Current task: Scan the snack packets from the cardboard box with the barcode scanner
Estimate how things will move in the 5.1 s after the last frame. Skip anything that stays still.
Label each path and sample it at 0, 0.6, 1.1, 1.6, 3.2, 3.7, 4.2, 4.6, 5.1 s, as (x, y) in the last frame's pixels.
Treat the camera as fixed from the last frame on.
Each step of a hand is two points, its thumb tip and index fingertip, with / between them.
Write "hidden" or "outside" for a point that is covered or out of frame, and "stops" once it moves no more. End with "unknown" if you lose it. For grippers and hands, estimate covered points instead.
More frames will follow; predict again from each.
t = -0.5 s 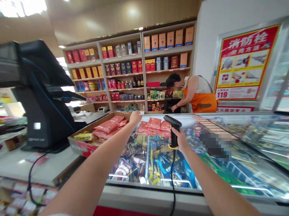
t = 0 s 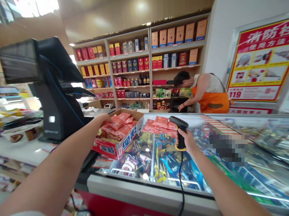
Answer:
black barcode scanner: (181, 131) (179, 131) (174, 138) (172, 139) (177, 132) (176, 132) (176, 133) (176, 133) (172, 138)
pink snack packet: (125, 117) (140, 110) (151, 129) (151, 130) (150, 121) (150, 121) (150, 121) (150, 121) hidden
pink snack packet: (124, 116) (124, 116) (124, 116) (124, 116) (124, 116) (124, 116) (124, 113) (137, 108) (150, 125)
right hand: (177, 129)/(178, 132) (175, 130)/(176, 132) (169, 139)/(171, 140) (168, 143)/(170, 143) (171, 132)/(174, 135) (170, 133)/(173, 136) (170, 133)/(172, 137) (171, 133)/(171, 135) (167, 140)/(169, 140)

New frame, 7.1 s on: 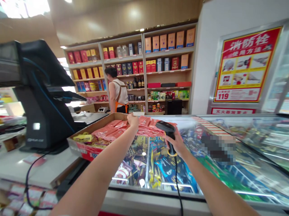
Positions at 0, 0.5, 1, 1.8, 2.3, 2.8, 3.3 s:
black barcode scanner: (169, 134) (169, 135) (168, 135) (165, 140) (163, 144) (166, 140) (175, 130)
pink snack packet: (107, 130) (109, 126) (111, 122) (143, 137) (144, 136) (145, 137) (152, 124)
right hand: (163, 135)/(165, 137) (163, 136)/(165, 138) (163, 136)/(164, 138) (161, 144)/(164, 144) (159, 149)/(162, 148) (161, 144)/(163, 144) (170, 131)/(172, 136)

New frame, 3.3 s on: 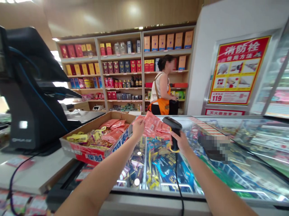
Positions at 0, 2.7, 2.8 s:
black barcode scanner: (175, 130) (162, 142) (163, 142)
right hand: (169, 131)/(172, 136) (158, 147)/(160, 146) (157, 147)/(160, 147)

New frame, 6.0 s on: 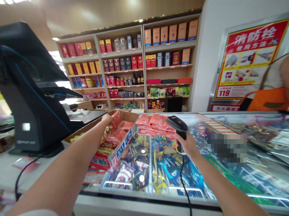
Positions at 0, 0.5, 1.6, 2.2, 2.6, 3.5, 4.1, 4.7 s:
black barcode scanner: (180, 131) hidden (173, 137) (183, 132) (197, 142) (175, 142) (175, 144) (169, 148)
pink snack packet: (116, 119) (145, 119) (147, 137) (169, 150) (186, 149) (196, 164) stops
pink snack packet: hidden hidden (115, 136) (115, 136) (115, 136) (135, 137) (149, 137) (145, 139)
left hand: (116, 118)/(113, 120) (140, 118)/(138, 119) (147, 136)/(145, 136) (163, 146)/(161, 147) (189, 155)/(186, 148) unknown

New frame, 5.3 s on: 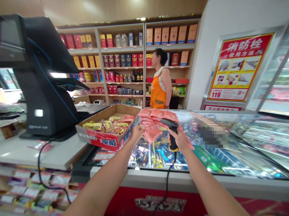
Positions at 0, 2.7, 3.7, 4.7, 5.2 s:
black barcode scanner: (173, 131) (162, 123) (161, 128) (198, 131) (199, 134)
pink snack packet: (152, 132) (180, 134) (180, 134) hidden hidden
pink snack packet: (128, 119) (133, 104) (143, 124) hidden hidden
left hand: (146, 129)/(143, 132) (129, 103)/(127, 102) (134, 122)/(135, 123) unknown
right hand: (167, 130)/(169, 133) (158, 124)/(159, 129) (157, 128)/(159, 129) (192, 129)/(194, 133) (193, 131)/(195, 136)

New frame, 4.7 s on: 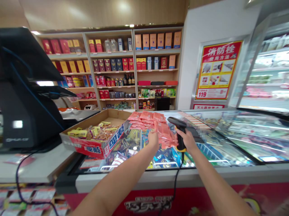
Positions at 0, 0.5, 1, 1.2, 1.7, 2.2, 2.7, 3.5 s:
black barcode scanner: (180, 130) (182, 132) (156, 129) (144, 127) (148, 127) (150, 127) (144, 131) (147, 128)
yellow-edged snack packet: hidden hidden hidden hidden (106, 129) (128, 121) (130, 128) (137, 131)
right hand: (175, 129)/(177, 132) (176, 130)/(179, 134) (151, 128)/(154, 133) (140, 127)/(143, 131) (144, 128)/(147, 132) (146, 126)/(148, 130) (140, 132)/(142, 133) (143, 128)/(146, 131)

